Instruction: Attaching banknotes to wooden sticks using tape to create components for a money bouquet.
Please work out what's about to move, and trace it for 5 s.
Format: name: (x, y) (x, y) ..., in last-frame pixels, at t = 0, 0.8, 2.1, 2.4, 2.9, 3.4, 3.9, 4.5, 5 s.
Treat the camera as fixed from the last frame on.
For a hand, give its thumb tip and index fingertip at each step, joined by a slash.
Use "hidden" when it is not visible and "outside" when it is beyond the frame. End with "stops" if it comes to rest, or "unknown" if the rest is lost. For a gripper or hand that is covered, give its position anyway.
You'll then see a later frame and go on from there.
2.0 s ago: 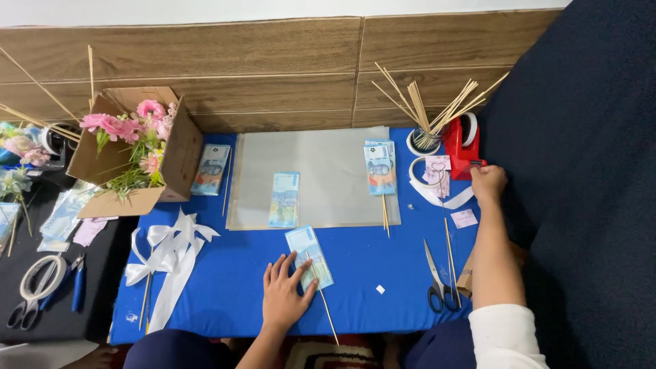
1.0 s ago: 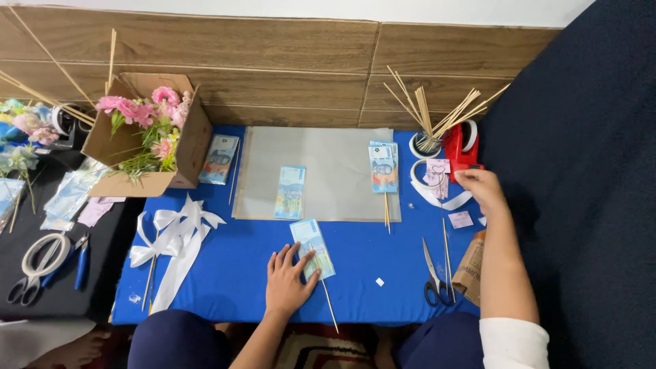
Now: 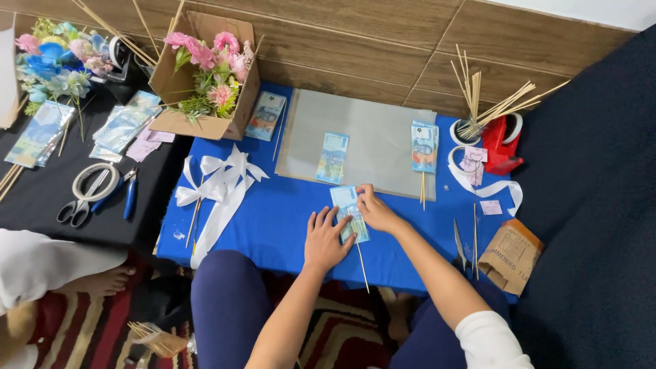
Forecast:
right hand: (361, 205)/(357, 193) (351, 208)/(350, 195) (349, 212)/(350, 196) (350, 210)/(363, 194) (356, 207)/(365, 202) (433, 196)/(437, 196) (525, 169)/(525, 162) (519, 150)/(513, 154) (520, 157)/(520, 157)

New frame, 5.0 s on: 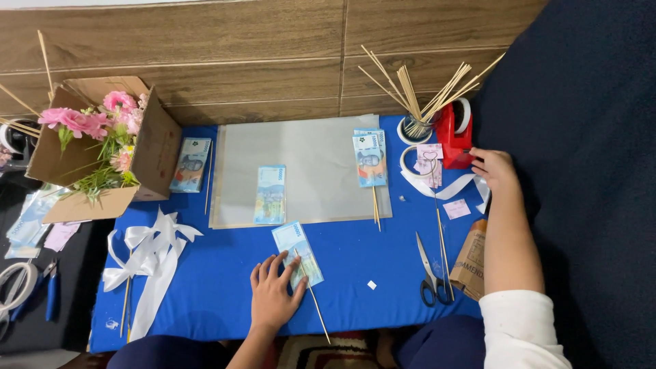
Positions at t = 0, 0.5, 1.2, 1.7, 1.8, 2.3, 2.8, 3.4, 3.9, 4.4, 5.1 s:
left hand: (306, 279)/(298, 260) (306, 279)/(299, 260) (306, 280)/(298, 260) (305, 280)/(298, 259) (305, 280)/(298, 259) (301, 282)/(293, 262) (298, 286)/(291, 268) (302, 292)/(289, 268) stops
right hand: (471, 151)/(473, 149) (467, 155)/(473, 152) (468, 155)/(467, 155) (465, 162)/(465, 158) (465, 161)/(463, 160) (423, 196)/(417, 183) (321, 280)/(318, 268) (302, 281)/(296, 263) (302, 281)/(299, 266) (297, 287)/(297, 264) (299, 287)/(298, 259)

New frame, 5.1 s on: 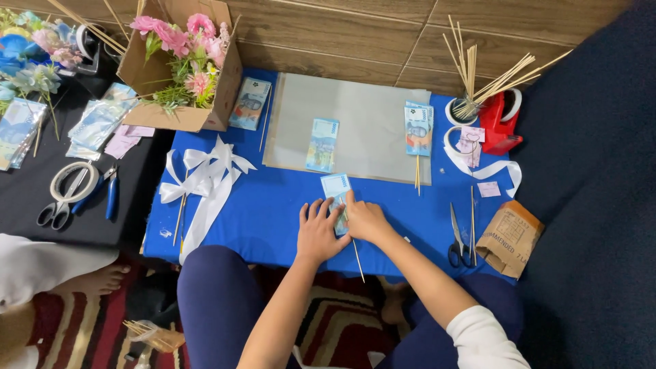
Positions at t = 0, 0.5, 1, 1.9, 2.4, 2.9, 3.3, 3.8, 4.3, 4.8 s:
blue banknote: (338, 202) (341, 202) (343, 202) (373, 122) (370, 115) stops
wooden stick: (354, 243) (354, 243) (354, 244) (377, 163) (373, 152) stops
blue banknote: (322, 145) (322, 145) (322, 145) (322, 145) (322, 145) (322, 145) (329, 141) (345, 189) (359, 226) (364, 209)
left hand: (349, 231)/(342, 209) (351, 230)/(341, 208) (347, 221)/(339, 204) (258, 152)/(246, 142) (260, 150)/(247, 140) (232, 140)/(220, 134) (237, 142)/(226, 135) (332, 194)/(319, 168) (339, 223)/(347, 192) (331, 204)/(334, 186)
right hand: (345, 225)/(348, 201) (347, 223)/(369, 197) (351, 278)/(363, 258) (375, 187)/(376, 182) (369, 171)/(373, 158) (313, 163)/(337, 163) (334, 158)/(342, 157) (351, 208)/(352, 198) (384, 217)/(387, 202) (387, 221)/(388, 210)

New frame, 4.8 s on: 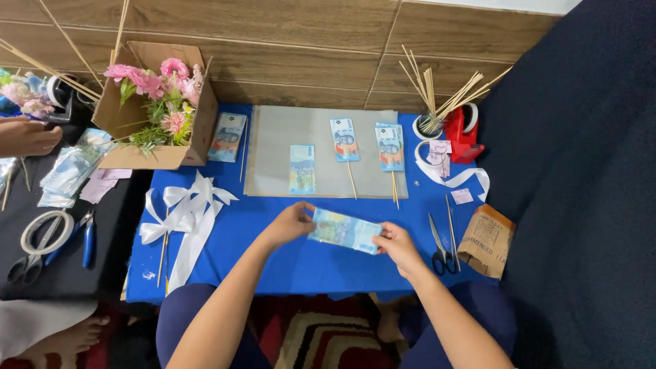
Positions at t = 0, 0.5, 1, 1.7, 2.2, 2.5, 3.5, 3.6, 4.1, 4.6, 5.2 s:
blue banknote: (345, 231) (337, 238) (332, 234) (329, 232) (330, 233) (331, 231) (329, 232) (329, 232) (327, 229) stops
wooden stick: hidden hidden hidden hidden hidden hidden (385, 230) (368, 246) (344, 264) stops
left hand: (314, 229)/(315, 212) (338, 235)/(337, 224) (318, 235)/(311, 206) (321, 238)/(315, 217) (319, 240)/(314, 213) (320, 239)/(315, 212) (324, 245)/(312, 217) (322, 245)/(313, 216) (320, 240)/(316, 216) (320, 240)/(317, 216) (326, 248)/(323, 225)
right hand: (369, 240)/(369, 229) (349, 238)/(354, 214) (341, 252)/(348, 229) (441, 152)/(439, 153) (457, 103)/(465, 94) (460, 100)/(460, 99) (386, 234)/(384, 217) (369, 253)/(365, 238) (342, 264)/(336, 251) stops

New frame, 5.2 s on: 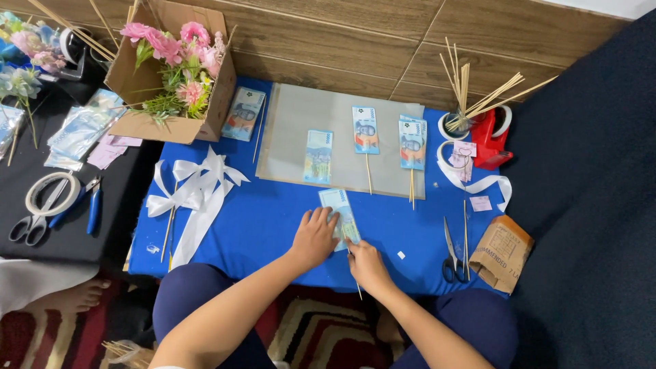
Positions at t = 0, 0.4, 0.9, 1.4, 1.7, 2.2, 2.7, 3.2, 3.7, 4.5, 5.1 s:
left hand: (337, 239)/(336, 216) (335, 253)/(343, 232) (335, 250)/(343, 232) (335, 249)/(343, 231) (336, 251)/(343, 232) (334, 254)/(344, 237) (332, 256)/(347, 233) (333, 256)/(347, 232) (330, 252)/(349, 229) (330, 252)/(348, 229) (337, 255)/(350, 231)
right hand: (349, 255)/(345, 240) (350, 253)/(345, 241) (351, 255)/(347, 239) (352, 255)/(346, 239) (352, 253)/(346, 239) (350, 256)/(346, 240) (506, 167)/(503, 164) (511, 146)/(498, 148) (508, 146)/(507, 146) (497, 160)/(496, 159) (440, 174)/(436, 167)

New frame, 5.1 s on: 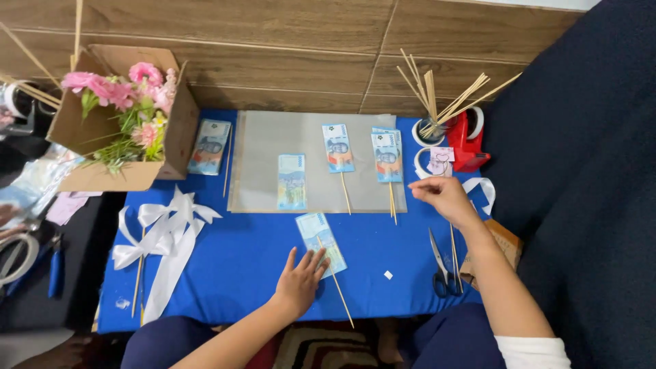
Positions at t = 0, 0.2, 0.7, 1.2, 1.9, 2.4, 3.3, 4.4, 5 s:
right hand: (413, 192)/(408, 185) (370, 223)/(365, 200) (322, 240)/(319, 230) (317, 239)/(312, 229) (315, 243)/(311, 226) (316, 242)/(328, 230) (501, 176)/(494, 165) (484, 157)/(486, 155) (479, 163)/(483, 156)

